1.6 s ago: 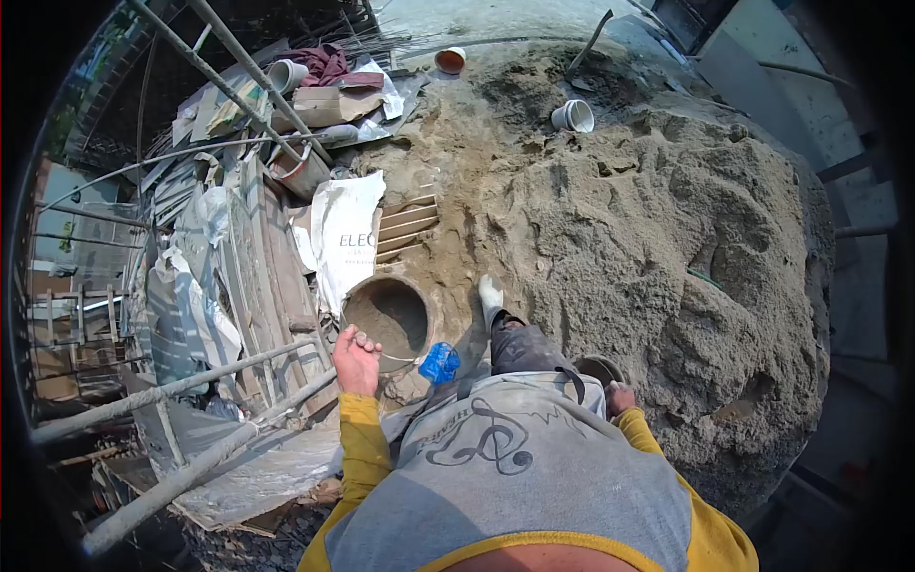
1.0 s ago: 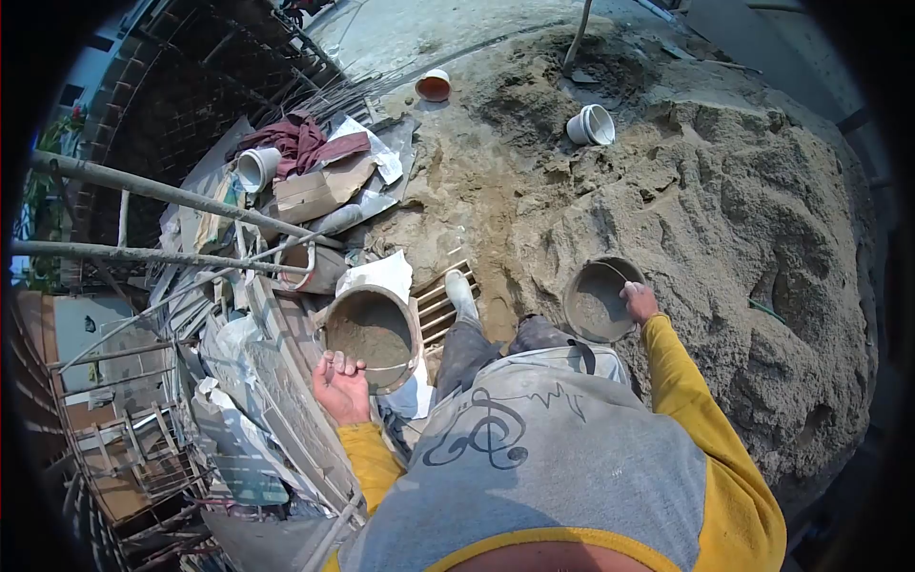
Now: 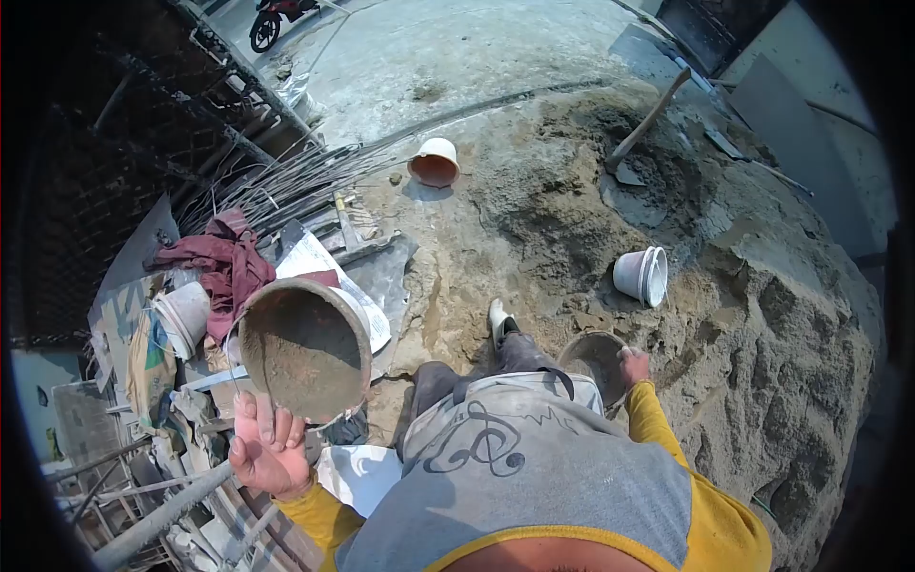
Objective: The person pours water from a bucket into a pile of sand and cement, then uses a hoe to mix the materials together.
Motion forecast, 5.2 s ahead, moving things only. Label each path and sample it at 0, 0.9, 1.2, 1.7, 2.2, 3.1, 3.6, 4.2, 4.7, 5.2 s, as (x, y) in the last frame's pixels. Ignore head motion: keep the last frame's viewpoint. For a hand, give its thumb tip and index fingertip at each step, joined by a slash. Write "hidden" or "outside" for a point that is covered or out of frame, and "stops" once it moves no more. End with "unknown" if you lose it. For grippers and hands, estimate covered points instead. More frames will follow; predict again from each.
large mortar-stained bucket: (303, 350) (394, 40) (364, 33) (312, 59) (257, 88) (239, 178) stops
small mortar-stained bucket: (593, 366) (631, 253) (607, 152) (499, 49) (448, 41) (382, 69) (393, 59) (401, 74) (392, 117) (392, 140)
left hand: (237, 444)/(248, 418) (340, 13)/(351, 16) (339, 11)/(342, 19) (282, 45)/(287, 49) (211, 88)/(217, 88) (240, 207)/(244, 214) (503, 153)/(504, 160) (493, 95)/(503, 107) (515, 78)/(517, 104) (492, 96)/(505, 110)
right hand: (621, 351)/(617, 359) (655, 228)/(651, 236) (626, 132)/(624, 134) (515, 28)/(517, 31) (445, 21)/(448, 25) (382, 40)/(386, 44) (390, 43)/(392, 47) (395, 61)/(398, 62) (387, 99)/(386, 100) (408, 118)/(403, 120)

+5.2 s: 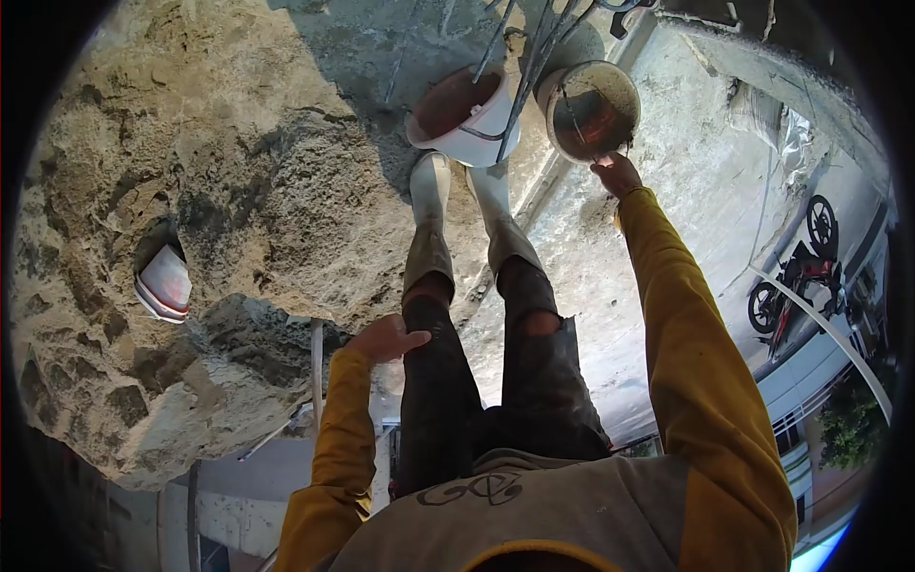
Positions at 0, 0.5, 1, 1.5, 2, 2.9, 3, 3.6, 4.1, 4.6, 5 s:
white bucket with red interior: (463, 116) (463, 116) (463, 116) (463, 116) (463, 116) (463, 116) (463, 116) (463, 116) (461, 113) (225, 272) (59, 149)
small gray stone piece: hidden hidden hidden (474, 262) (416, 261) (587, 203) hidden hidden hidden hidden hidden
left hand: (425, 342)/(402, 322) (382, 142)/(381, 124) (381, 125)/(385, 114) (395, 283)/(383, 259) (386, 362)/(364, 317) (432, 388)/(418, 360) (438, 396)/(413, 362) (449, 384)/(403, 354) (455, 381)/(407, 358) (400, 368)/(374, 336) (287, 330)/(292, 324)
right hand: (590, 167)/(598, 156) (546, 63)/(550, 58) (515, 53)/(528, 41) (492, 225)/(467, 230) (415, 217)/(407, 211) (570, 202)/(564, 206) (555, 327)/(570, 321) (479, 268)/(483, 263) (438, 123)/(446, 125) (205, 352)/(206, 334) unknown

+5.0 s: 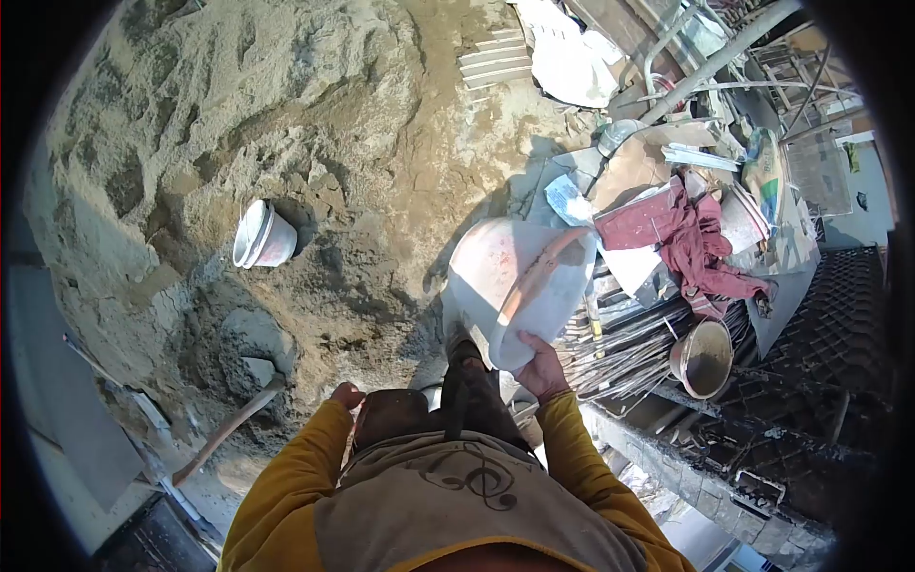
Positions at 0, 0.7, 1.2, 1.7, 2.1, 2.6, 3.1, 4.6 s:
white bucket with red interior: (520, 290) (597, 153) (587, 64) outside outside outside outside outside
left hand: (366, 393)/(359, 391) (362, 222)/(362, 224) (360, 88)/(361, 93) (385, 27)/(385, 34) outside/(395, 6) outside outside outside
right hand: (527, 334)/(516, 326) (609, 171)/(599, 172) (589, 65)/(582, 70) outside outside outside outside outside

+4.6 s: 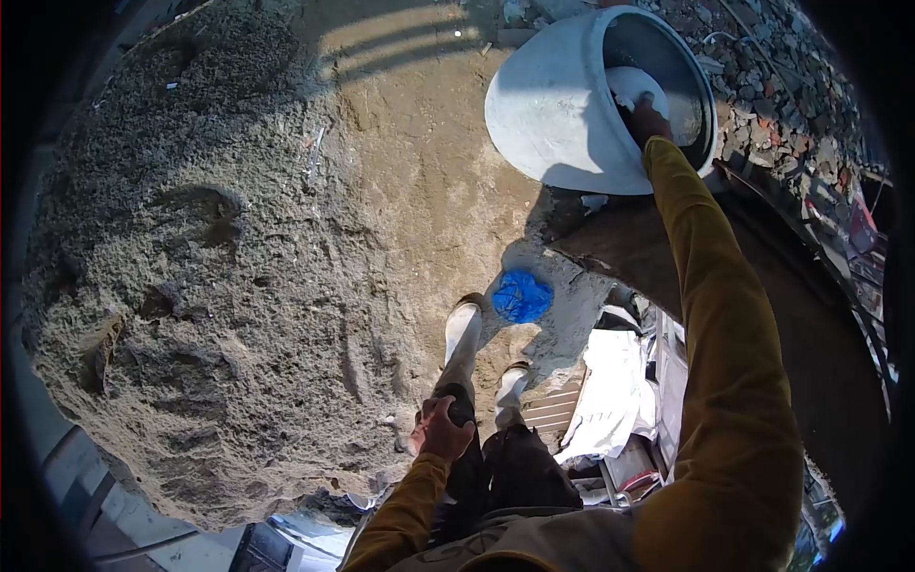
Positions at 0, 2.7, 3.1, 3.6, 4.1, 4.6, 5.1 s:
white bucket with red interior: (633, 97) (559, 494) (513, 544) (430, 556) (384, 547) (345, 539) (338, 537)
left hand: (469, 422)/(451, 398) outside (568, 559)/(568, 554) outside (519, 511)/(518, 508) (504, 563)/(506, 559) (487, 546)/(487, 542)
right hand: (627, 103)/(647, 101) (582, 501)/(574, 488) (539, 545)/(528, 535) (455, 557)/(451, 552) (390, 547)/(390, 544) (343, 540)/(341, 536) (339, 538)/(338, 534)

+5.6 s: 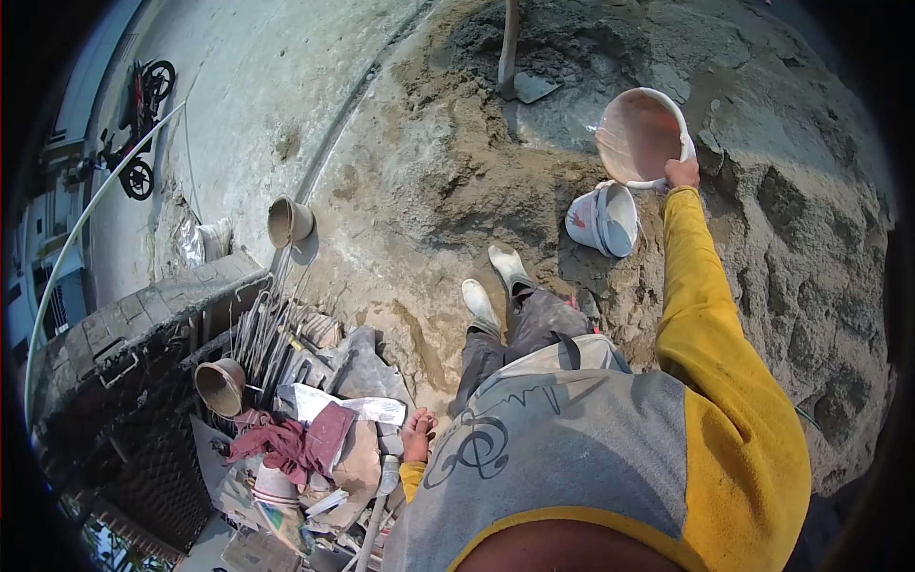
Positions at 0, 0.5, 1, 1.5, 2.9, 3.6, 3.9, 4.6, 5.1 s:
white bucket with red interior: (642, 137) (635, 136) (739, 46) outside (294, 483) (302, 479) stops
left hand: (424, 416)/(424, 409) (429, 416)/(430, 409) (422, 408)/(423, 399) (436, 405)/(438, 397) (313, 483)/(313, 475) (325, 461)/(327, 453) (380, 409)/(386, 400) (322, 334)/(327, 330) (216, 203)/(223, 203)
right hand: (674, 164)/(682, 162) (669, 160)/(677, 152) (758, 84)/(780, 71) (741, 30)/(770, 19) (464, 317)/(465, 293) (456, 324)/(454, 312) (462, 298)/(459, 284) (416, 199)/(421, 193) (387, 155)/(399, 152)

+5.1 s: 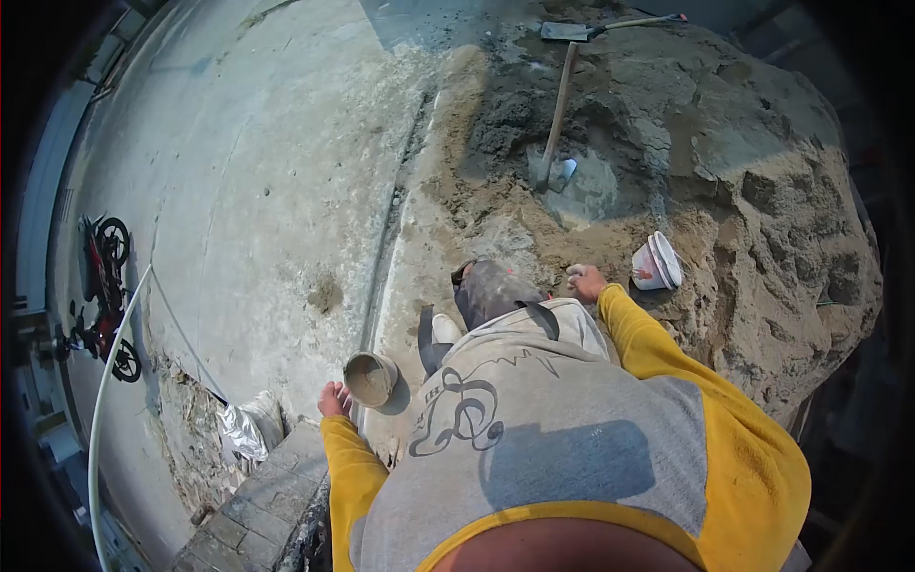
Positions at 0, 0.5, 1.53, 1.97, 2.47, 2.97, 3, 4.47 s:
left hand: (328, 384)/(331, 382) (354, 307)/(359, 307) (464, 48)/(465, 53) (531, 34)/(531, 41) (589, 52)/(584, 62) (550, 70)/(553, 76) stops
right hand: (572, 282)/(569, 275) (511, 203)/(512, 205) (466, 212)/(466, 211) (527, 153)/(531, 158) (435, 88)/(435, 94) (462, 106)/(462, 113) (468, 106)/(468, 112) (508, 106)/(508, 114)

